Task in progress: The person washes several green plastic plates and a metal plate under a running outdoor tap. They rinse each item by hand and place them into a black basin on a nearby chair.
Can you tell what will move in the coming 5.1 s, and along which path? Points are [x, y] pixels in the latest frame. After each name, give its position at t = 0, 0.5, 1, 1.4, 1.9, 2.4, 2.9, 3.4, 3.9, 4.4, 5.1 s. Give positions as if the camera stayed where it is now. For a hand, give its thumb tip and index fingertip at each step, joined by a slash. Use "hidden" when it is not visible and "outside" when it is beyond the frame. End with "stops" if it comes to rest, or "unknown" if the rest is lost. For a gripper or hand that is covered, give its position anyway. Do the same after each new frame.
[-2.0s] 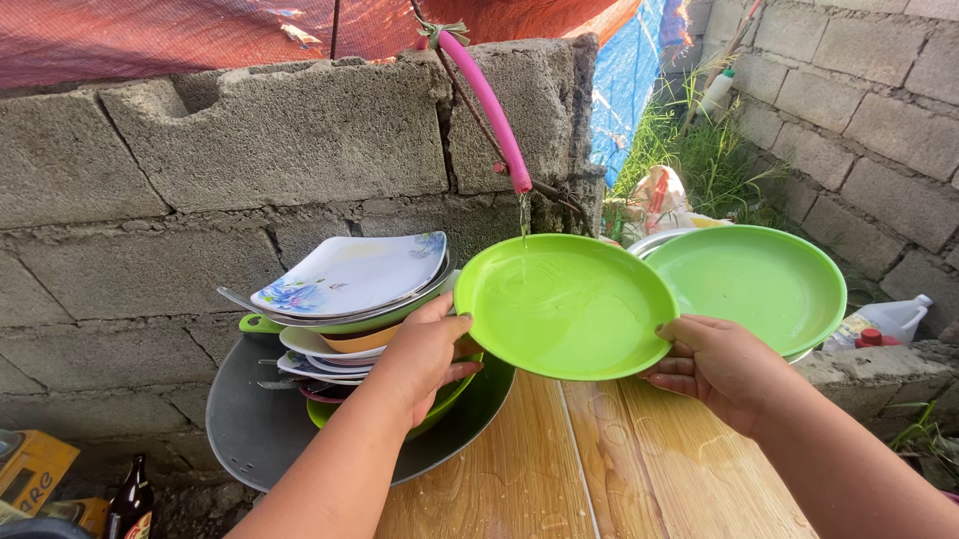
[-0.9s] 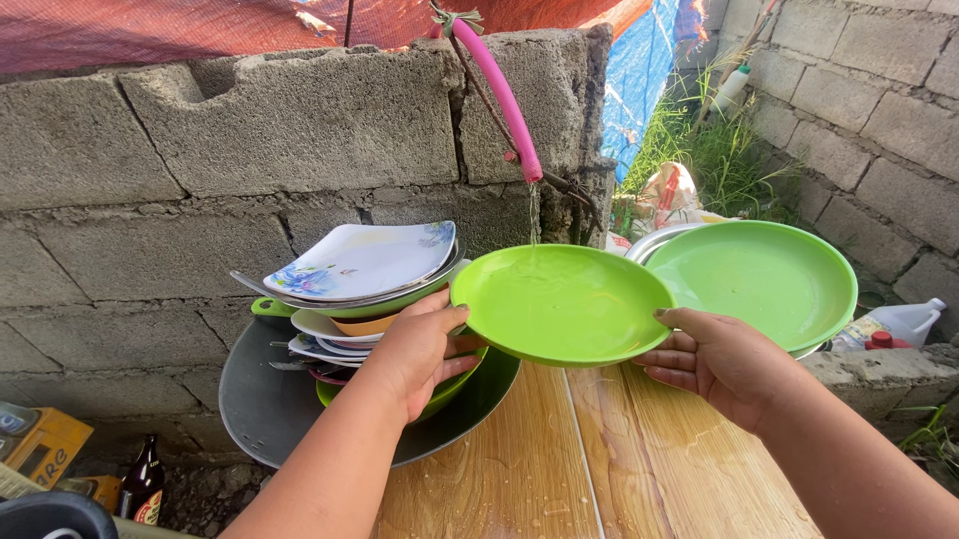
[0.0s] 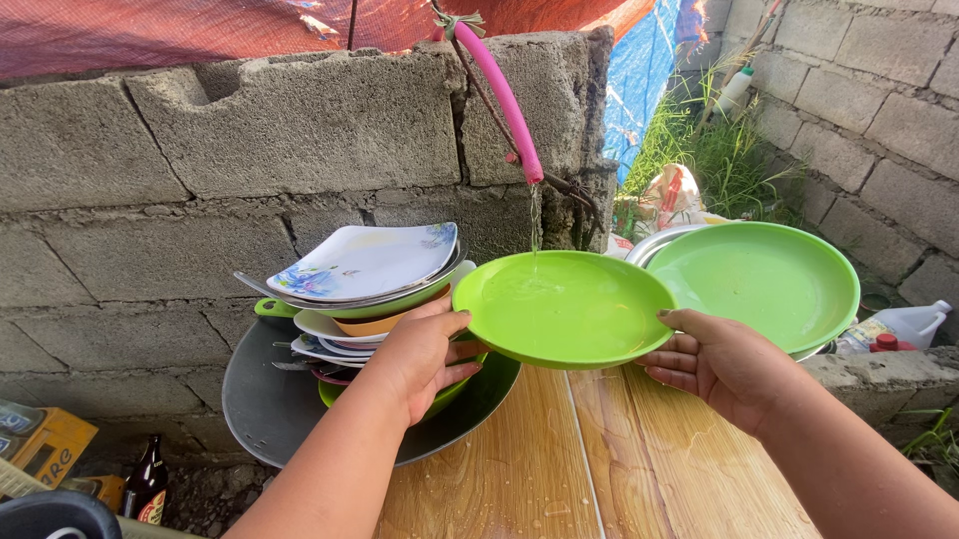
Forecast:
lime green plastic plate: [563, 307] [567, 308] [560, 308] [554, 304] [547, 299] [542, 319] [557, 313] [550, 293] [626, 250] [589, 295] [578, 268]
left hand: [465, 317]/[481, 291] [492, 325]/[451, 252] [619, 326]/[587, 278] [636, 323]/[619, 264] [628, 299]/[603, 237] [609, 270]/[567, 227] [553, 257]/[523, 222] [638, 314]/[631, 248] [633, 328]/[615, 304] [503, 283]/[496, 284] [506, 220]/[497, 182]
right hand: [672, 313]/[655, 319] [671, 318]/[655, 320] [663, 328]/[645, 332] [655, 329]/[639, 332] [652, 327]/[639, 328] [645, 338]/[632, 343] [656, 335]/[642, 339] [651, 321]/[636, 324] [699, 282]/[686, 273] [668, 325]/[652, 334] [646, 319]/[630, 310]

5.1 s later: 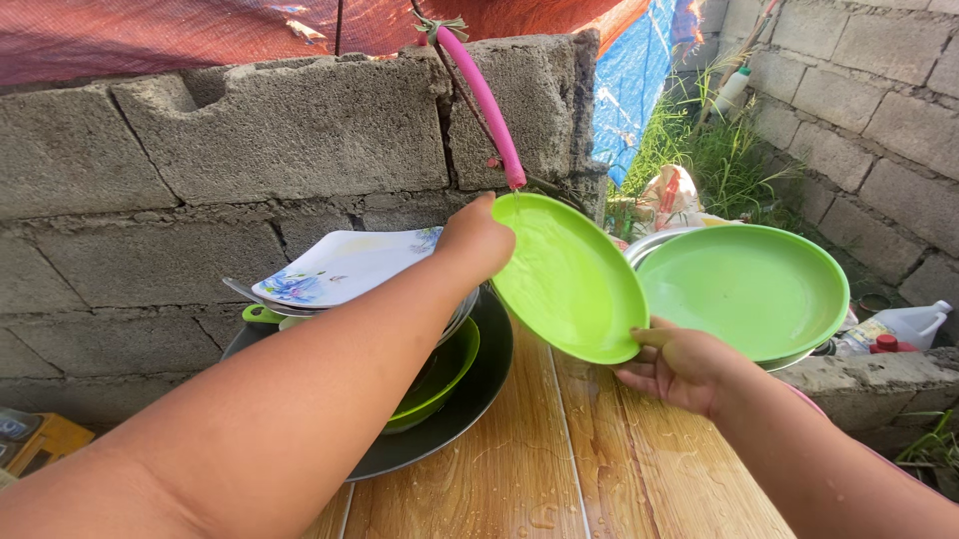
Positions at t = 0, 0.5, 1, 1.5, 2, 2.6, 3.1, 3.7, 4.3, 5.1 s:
lime green plastic plate: [566, 279] [587, 277] [576, 297] [561, 304] [571, 294] [633, 255] [600, 259] outside outside outside
left hand: [495, 232]/[486, 194] [506, 301]/[510, 299] [486, 277]/[485, 290] [492, 286]/[468, 259] [488, 313]/[485, 309] [545, 298]/[536, 282] [491, 305]/[477, 321] outside outside outside
right hand: [634, 330]/[619, 321] [676, 256]/[662, 259] [659, 302]/[649, 321] [647, 331]/[631, 327] [665, 286]/[661, 299] [729, 270]/[717, 245] [716, 217]/[703, 204] [257, 239]/[257, 266] outside outside

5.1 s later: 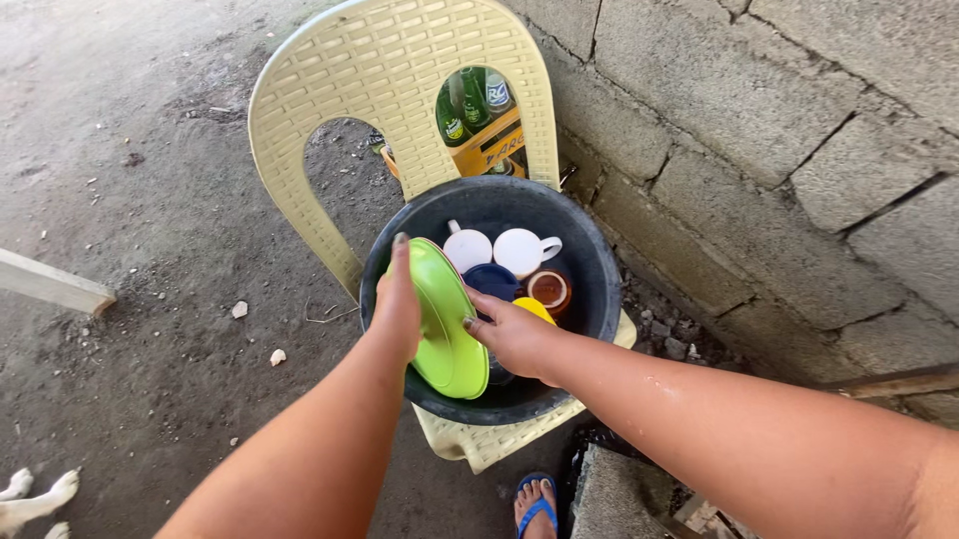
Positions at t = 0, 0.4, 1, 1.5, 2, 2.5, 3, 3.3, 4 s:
lime green plastic plate: [447, 319] [449, 312] [472, 327] [478, 372] hidden hidden hidden hidden hidden
left hand: [413, 247]/[410, 275] [457, 265]/[409, 261] [498, 265]/[433, 226] outside unknown
right hand: [465, 323]/[455, 287] [467, 306]/[459, 307] [522, 311]/[515, 272] outside unknown

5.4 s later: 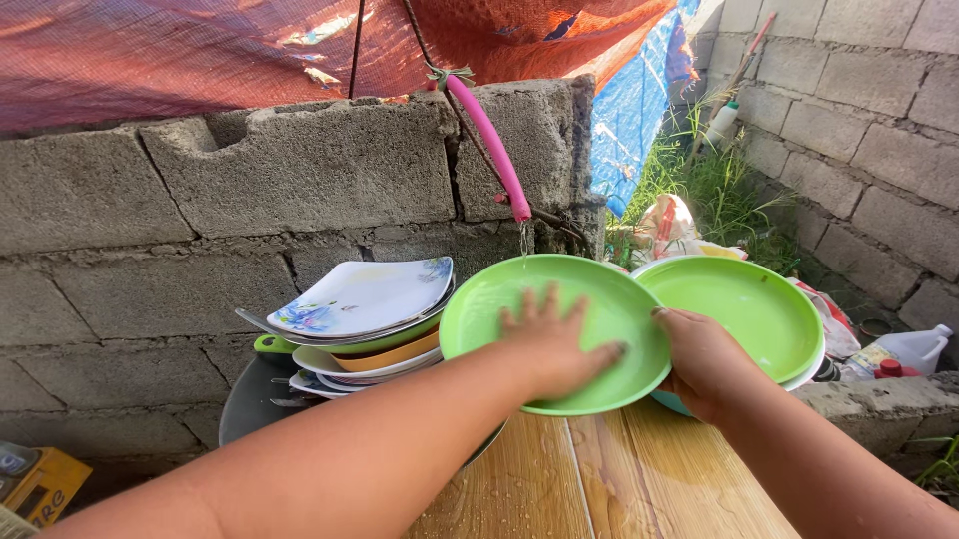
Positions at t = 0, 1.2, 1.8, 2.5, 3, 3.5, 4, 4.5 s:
light green plastic plate: [556, 334] [589, 324] [578, 314] [582, 315] [588, 321] [559, 328] [560, 339] [596, 340]
left hand: [612, 345]/[578, 291] [502, 329]/[501, 267] [482, 280]/[483, 273] [488, 305]/[483, 284] [499, 346]/[496, 334] [513, 263]/[544, 279] [460, 303]/[489, 309] [518, 320]/[505, 311]
right hand: [659, 312]/[631, 319] [678, 316]/[655, 318] [660, 318]/[643, 307] [671, 307]/[650, 306] [669, 316]/[656, 317] [572, 380]/[549, 314] [676, 353]/[639, 362] [703, 342]/[666, 332]

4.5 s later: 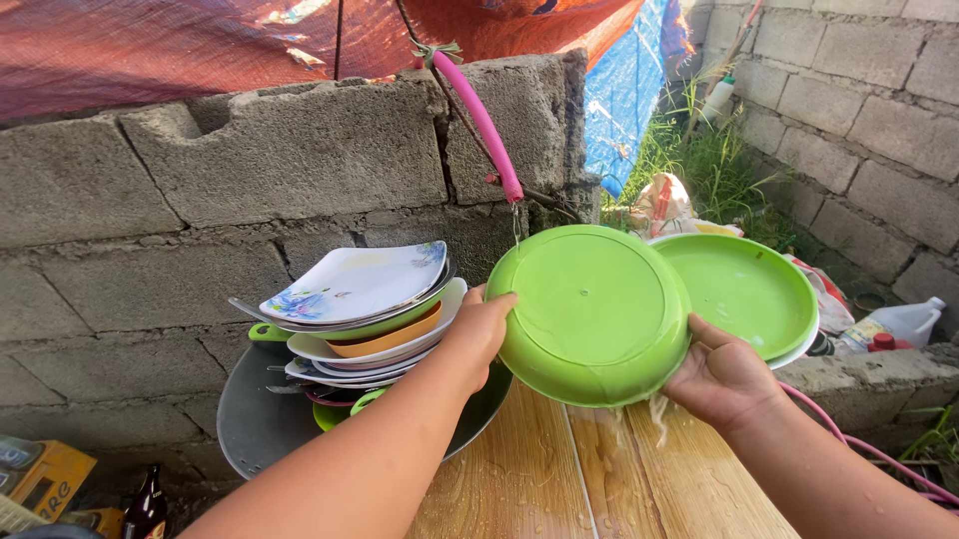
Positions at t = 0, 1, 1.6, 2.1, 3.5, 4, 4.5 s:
light green plastic plate: [587, 314] [580, 336] [556, 308] [545, 317] [517, 312] [532, 323] [571, 312]
left hand: [510, 296]/[497, 289] [506, 311]/[488, 309] [585, 286]/[575, 231] [543, 259]/[526, 216] [543, 273]/[522, 223] [615, 285]/[613, 246] [518, 268]/[494, 230]
right hand: [693, 313]/[657, 304] [686, 332]/[656, 326] [657, 320]/[631, 310] [642, 311]/[616, 303] [618, 294]/[595, 292] [639, 302]/[620, 298] [662, 312]/[640, 305]

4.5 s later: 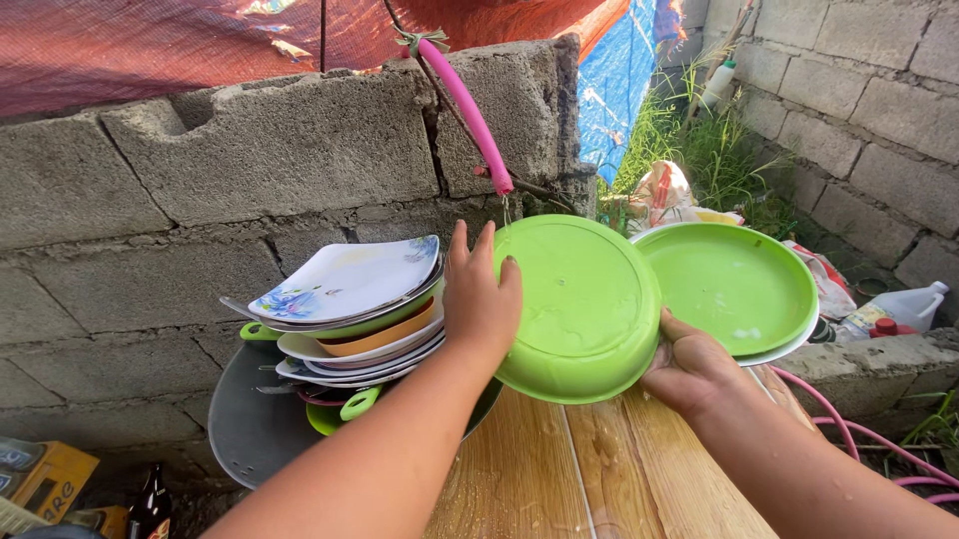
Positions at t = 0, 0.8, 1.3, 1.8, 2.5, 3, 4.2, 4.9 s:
light green plastic plate: [568, 308] [583, 316] [584, 290] [596, 284] [545, 325] [551, 315] [541, 305] [560, 318]
left hand: [512, 264]/[487, 226] [499, 252]/[501, 243] [489, 281]/[502, 271] [623, 337]/[597, 271] [575, 250]/[534, 229] [528, 245]/[515, 215] [481, 244]/[459, 234] [461, 282]/[469, 251]
right hand: [663, 307]/[640, 300] [672, 304]/[648, 301] [679, 299]/[640, 306] [691, 291]/[650, 284] [632, 307]/[595, 315] [646, 303]/[611, 305] [648, 284]/[613, 287] [660, 310]/[643, 292]

